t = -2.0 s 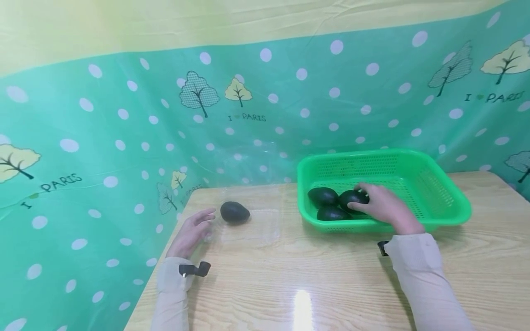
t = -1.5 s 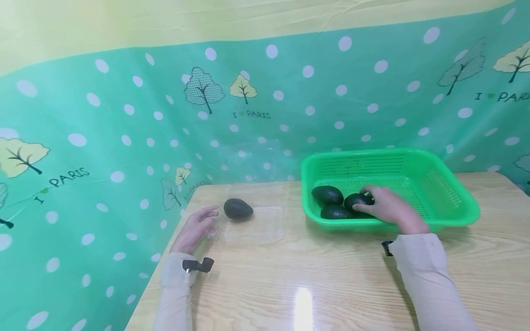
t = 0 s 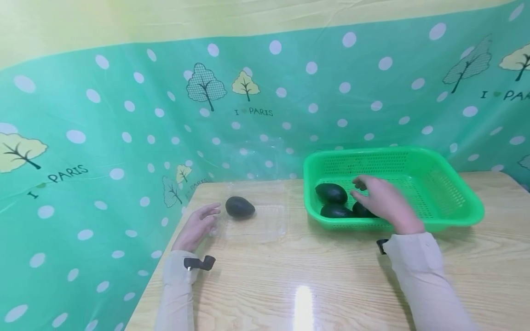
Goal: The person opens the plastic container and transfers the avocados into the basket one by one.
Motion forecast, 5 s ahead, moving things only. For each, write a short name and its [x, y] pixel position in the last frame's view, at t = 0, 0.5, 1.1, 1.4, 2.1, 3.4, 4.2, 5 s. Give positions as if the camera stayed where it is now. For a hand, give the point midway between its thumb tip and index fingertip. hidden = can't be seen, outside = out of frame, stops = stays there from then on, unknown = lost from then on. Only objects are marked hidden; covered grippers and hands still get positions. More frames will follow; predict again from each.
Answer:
right hand: [351, 189] [327, 187] [302, 187] [289, 188] [267, 195] [234, 207] stops

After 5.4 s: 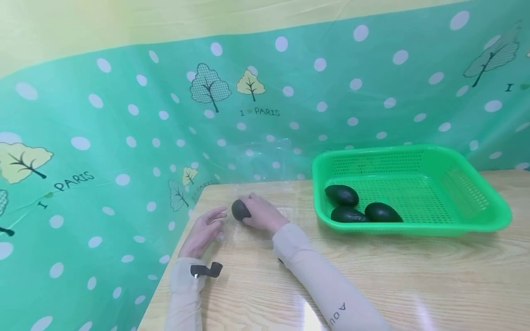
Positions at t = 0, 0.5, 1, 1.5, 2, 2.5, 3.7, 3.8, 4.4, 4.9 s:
dark avocado: [243, 210] [243, 205] [250, 201] [262, 195] [273, 191] [289, 187] [306, 180] [309, 180] [321, 180] [332, 180]
right hand: [237, 210] [236, 206] [243, 202] [255, 195] [268, 192] [283, 188] [300, 181] [304, 181] [316, 181] [328, 179]

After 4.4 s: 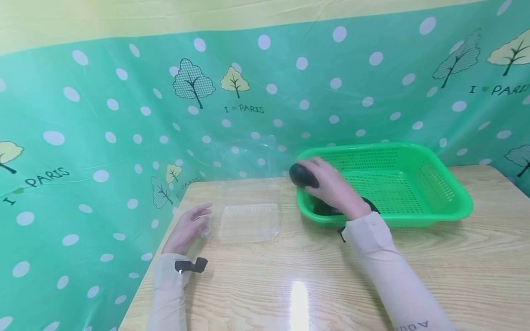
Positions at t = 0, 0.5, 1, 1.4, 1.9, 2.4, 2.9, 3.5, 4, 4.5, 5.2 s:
dark avocado: [304, 176] [315, 176] [329, 176] [336, 176] [342, 177] [346, 178] [349, 180] [349, 183] [350, 185] stops
right hand: [300, 177] [311, 175] [325, 176] [333, 177] [339, 176] [344, 177] [346, 179] [346, 181] [347, 184] stops

